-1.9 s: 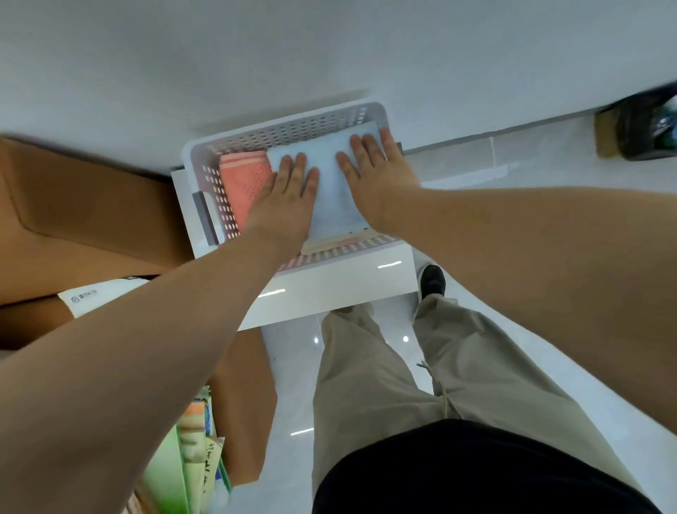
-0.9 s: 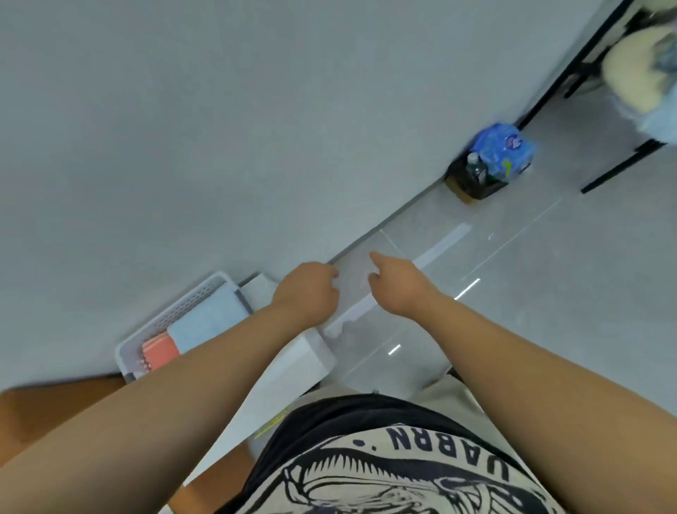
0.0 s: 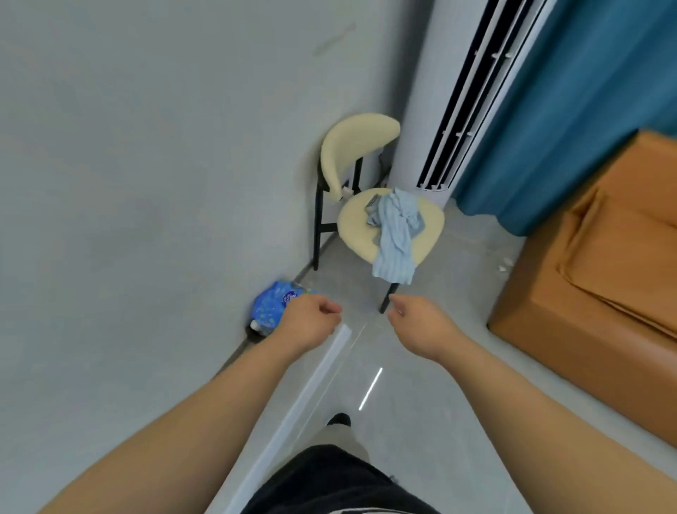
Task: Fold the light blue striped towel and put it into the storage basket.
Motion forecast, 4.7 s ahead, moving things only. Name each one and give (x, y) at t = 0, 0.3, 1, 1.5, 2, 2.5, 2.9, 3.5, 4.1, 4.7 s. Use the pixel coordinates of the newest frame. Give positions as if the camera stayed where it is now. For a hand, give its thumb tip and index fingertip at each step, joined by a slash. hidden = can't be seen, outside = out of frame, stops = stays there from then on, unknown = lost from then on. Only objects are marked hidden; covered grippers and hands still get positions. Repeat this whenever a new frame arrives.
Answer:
light blue striped towel: (396, 235) (396, 235) (396, 235) (396, 235) (396, 235) (383, 230) (396, 209) (435, 189) (464, 177) (467, 182)
left hand: (336, 318)/(341, 315) (412, 236)/(418, 234) (451, 155)/(452, 156) (442, 139)/(442, 139) (472, 158)/(471, 155) (430, 213)/(419, 215) (428, 198)/(423, 201) (484, 142)/(478, 148) (526, 120)/(518, 131) (520, 99)/(510, 110)
right hand: (396, 309)/(393, 322) (461, 235)/(456, 233) (480, 137)/(469, 139) (469, 119)/(462, 129) (474, 135)/(471, 144) (439, 194)/(434, 198) (457, 187)/(451, 190) (481, 155)/(486, 149) (513, 115)/(512, 114) (516, 105)/(517, 105)

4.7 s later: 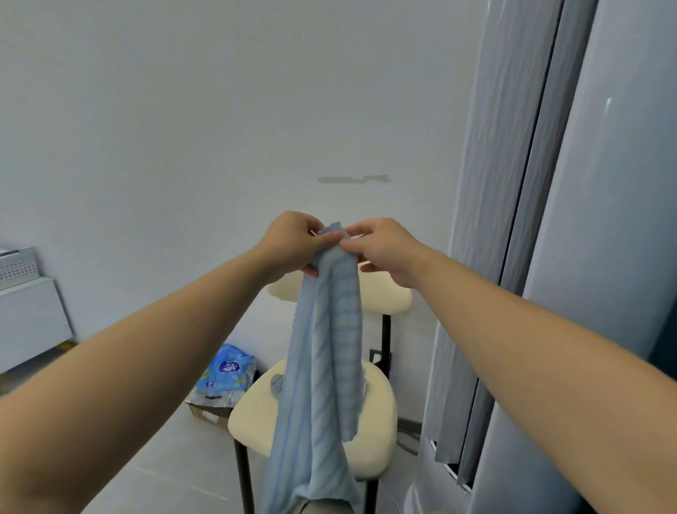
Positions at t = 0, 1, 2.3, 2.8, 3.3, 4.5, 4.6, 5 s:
light blue striped towel: (323, 371) (347, 324) (342, 356) (339, 352) (343, 349) (358, 373) (353, 372) (355, 366)
left hand: (343, 232)/(329, 243) (309, 293)/(313, 284) (337, 270)/(332, 269) (335, 264)/(305, 271) (300, 260)/(303, 258) (324, 277)/(322, 275) (318, 281)/(331, 268) (339, 292)/(341, 298)
right hand: (340, 242)/(340, 240) (381, 228)/(392, 237) (342, 276)/(354, 282) (360, 284)/(358, 281) (361, 271)/(356, 271) (366, 287)/(368, 296) (364, 281)/(372, 292) (345, 282)/(349, 282)

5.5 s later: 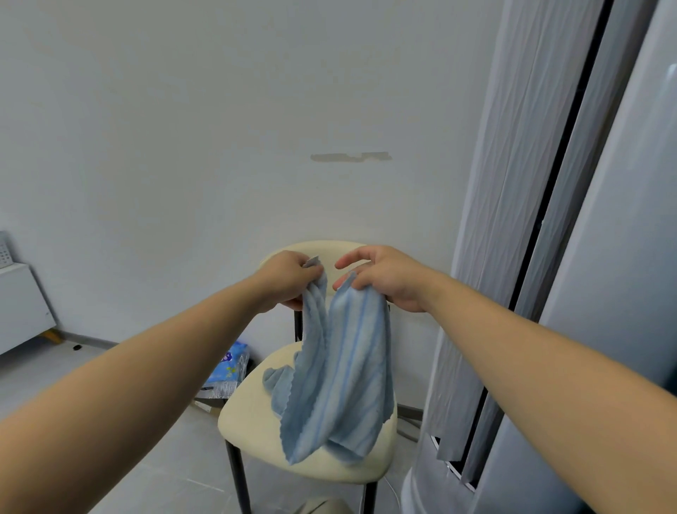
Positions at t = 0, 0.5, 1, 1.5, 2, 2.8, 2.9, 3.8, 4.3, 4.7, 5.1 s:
light blue striped towel: (344, 366) (339, 373) (344, 381) (339, 382) (320, 376) (318, 366) (317, 365) (317, 348) (307, 341) (283, 336) (275, 326)
left hand: (317, 270)/(316, 283) (338, 271)/(331, 277) (338, 268)/(339, 280) (339, 279)/(339, 282) (314, 246)/(323, 253) (326, 251)/(335, 257) (323, 250)/(333, 255) (321, 227)/(332, 235) (302, 211)/(311, 218) (257, 200)/(262, 206) (239, 188)/(245, 193)
right hand: (361, 288)/(339, 273) (336, 282)/(339, 270) (338, 283)/(352, 263) (337, 293)/(339, 276) (330, 273)/(331, 304) (335, 279)/(339, 282) (335, 285)/(345, 287) (310, 299)/(323, 306) (303, 349)/(311, 347) (313, 359)/(342, 354) (322, 353)/(337, 357)

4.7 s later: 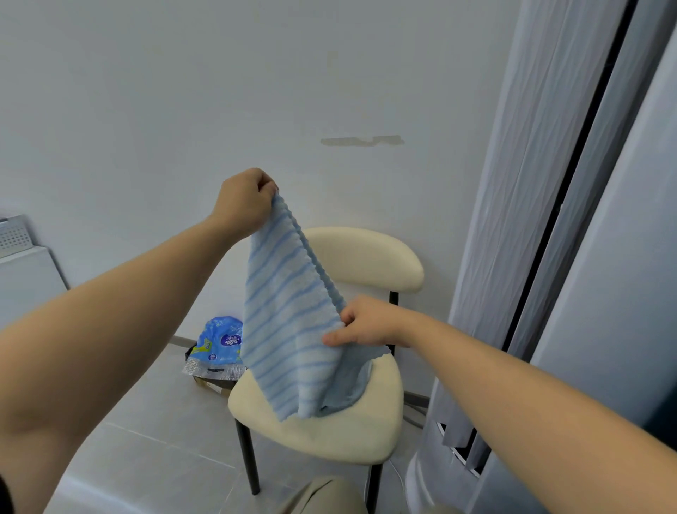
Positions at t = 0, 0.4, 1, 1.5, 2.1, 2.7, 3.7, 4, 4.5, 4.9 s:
light blue striped towel: (291, 318) (283, 308) (273, 303) (267, 301) (268, 299) (275, 293) (306, 307) (317, 328) (322, 321) (324, 298)
left hand: (266, 182)/(271, 188) (248, 170)/(254, 175) (225, 168)/(230, 173) (213, 168)/(220, 173) (199, 173)/(206, 180) (184, 182)/(192, 190) (211, 249)/(213, 247) (221, 268)/(217, 269) (237, 262)/(234, 264) (247, 245)/(247, 248)
right hand: (321, 341)/(349, 337) (330, 336)/(345, 340) (336, 338)/(356, 344) (345, 341)/(355, 336) (346, 316)/(373, 322) (360, 285)/(374, 279) (392, 269)/(400, 260) (403, 274)/(414, 270) (406, 267)/(411, 266) (406, 253)/(407, 261)

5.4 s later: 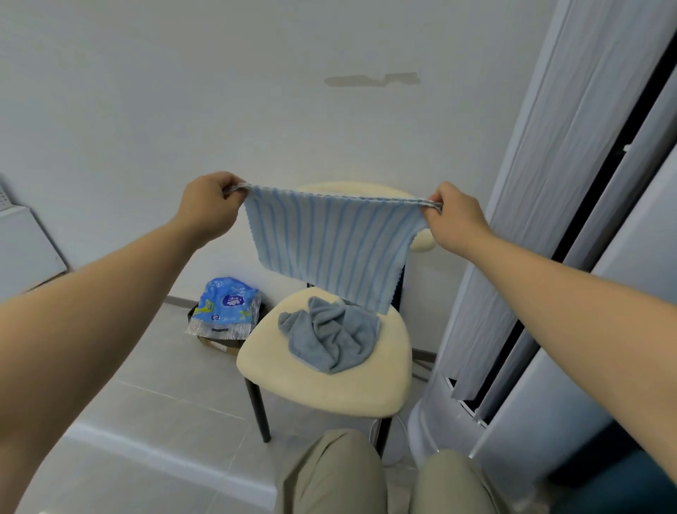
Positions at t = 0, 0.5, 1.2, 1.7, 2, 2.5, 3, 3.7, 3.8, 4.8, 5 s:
light blue striped towel: (333, 244) (330, 356) (331, 381) (330, 366) (330, 367) (330, 339) (337, 332) (339, 372) (340, 369) (346, 374) (345, 375)
left hand: (240, 190)/(246, 191) (229, 375)/(229, 384) (241, 379)/(241, 380) (266, 338)/(270, 329) (271, 341)/(276, 339) (257, 317)/(256, 315) (238, 306)/(239, 306) (269, 330)/(263, 336) (276, 331)/(271, 337) (345, 352)/(345, 343) (343, 356)/(341, 349)
right hand: (426, 203)/(432, 210) (417, 378)/(424, 377) (421, 397)/(424, 392) (396, 344)/(395, 343) (391, 344)/(394, 345) (407, 328)/(410, 329) (428, 293)/(431, 302) (412, 329)/(414, 336) (409, 335)/(412, 341) (393, 378)/(402, 389) (398, 383)/(405, 387)

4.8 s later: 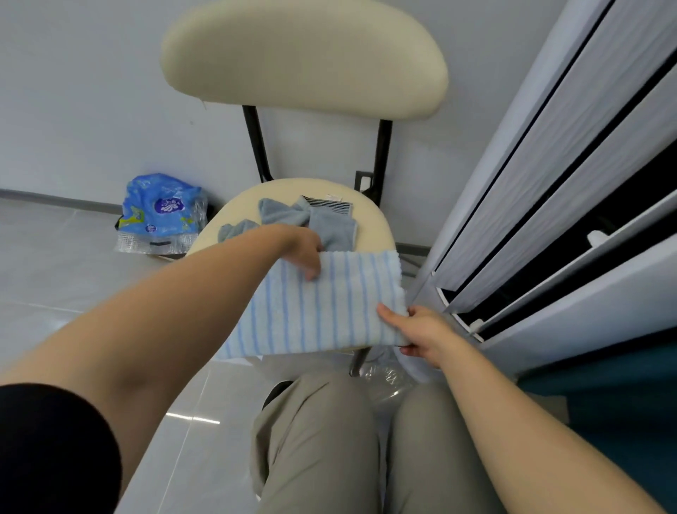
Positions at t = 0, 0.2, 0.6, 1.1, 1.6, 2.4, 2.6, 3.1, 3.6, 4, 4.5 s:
light blue striped towel: (315, 305) (314, 307) (322, 289) (334, 320) (351, 333) hidden hidden hidden (356, 88) (381, 44) (416, 63)
left hand: (312, 278)/(312, 263) (309, 285)/(307, 272) (295, 269)/(307, 259) (301, 239)/(311, 253) (309, 260)/(314, 269) unknown
right hand: (377, 305)/(388, 315) (383, 311)/(391, 314) (417, 250)/(403, 250) (427, 207)/(350, 245) (400, 262)/(378, 258) unknown

